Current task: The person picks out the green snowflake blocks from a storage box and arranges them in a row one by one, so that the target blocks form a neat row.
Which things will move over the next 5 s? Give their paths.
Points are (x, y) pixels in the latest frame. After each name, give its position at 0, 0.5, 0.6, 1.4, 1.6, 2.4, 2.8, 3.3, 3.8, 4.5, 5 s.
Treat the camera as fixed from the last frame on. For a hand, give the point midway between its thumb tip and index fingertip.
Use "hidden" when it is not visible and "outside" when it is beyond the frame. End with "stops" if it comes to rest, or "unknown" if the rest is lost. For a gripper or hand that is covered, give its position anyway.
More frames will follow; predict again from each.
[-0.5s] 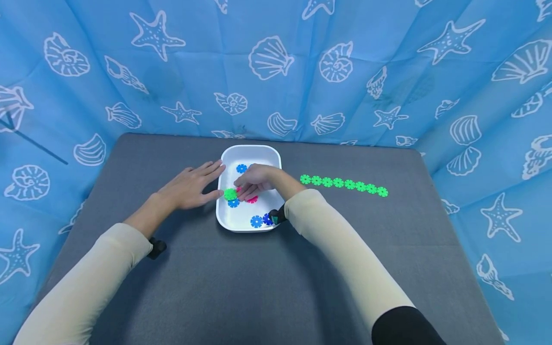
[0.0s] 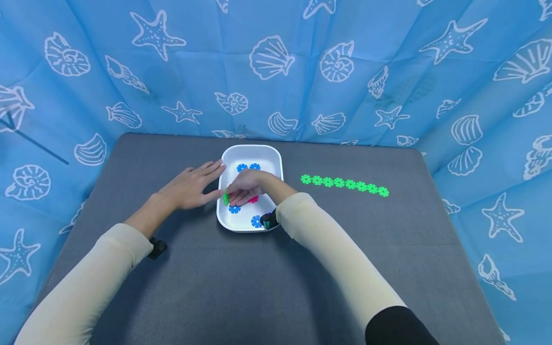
green snowflake block: (226, 199) (226, 201) (226, 201) (233, 192) (241, 188) (298, 169) (339, 175) (374, 188) (390, 191) (395, 193) (395, 193)
green snowflake block: (226, 199) (227, 202) (227, 202) (240, 221) stops
right hand: (231, 195) (229, 200) (230, 200) (242, 191) (250, 187) (307, 168) (349, 173) (384, 186) (401, 189) (406, 191) (386, 171)

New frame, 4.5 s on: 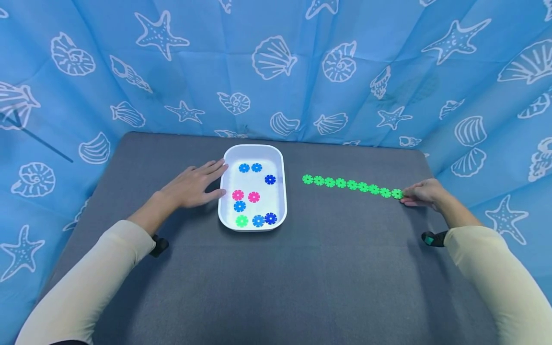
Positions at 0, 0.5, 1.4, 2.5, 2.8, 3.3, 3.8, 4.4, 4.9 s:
green snowflake block: (241, 220) (241, 220) (241, 220) (241, 220) (237, 224) (231, 224) (233, 223) (236, 222) (263, 207)
right hand: (408, 192) (388, 172) (291, 171) (244, 207) (237, 210) (234, 220) (235, 224) (242, 219) (270, 204)

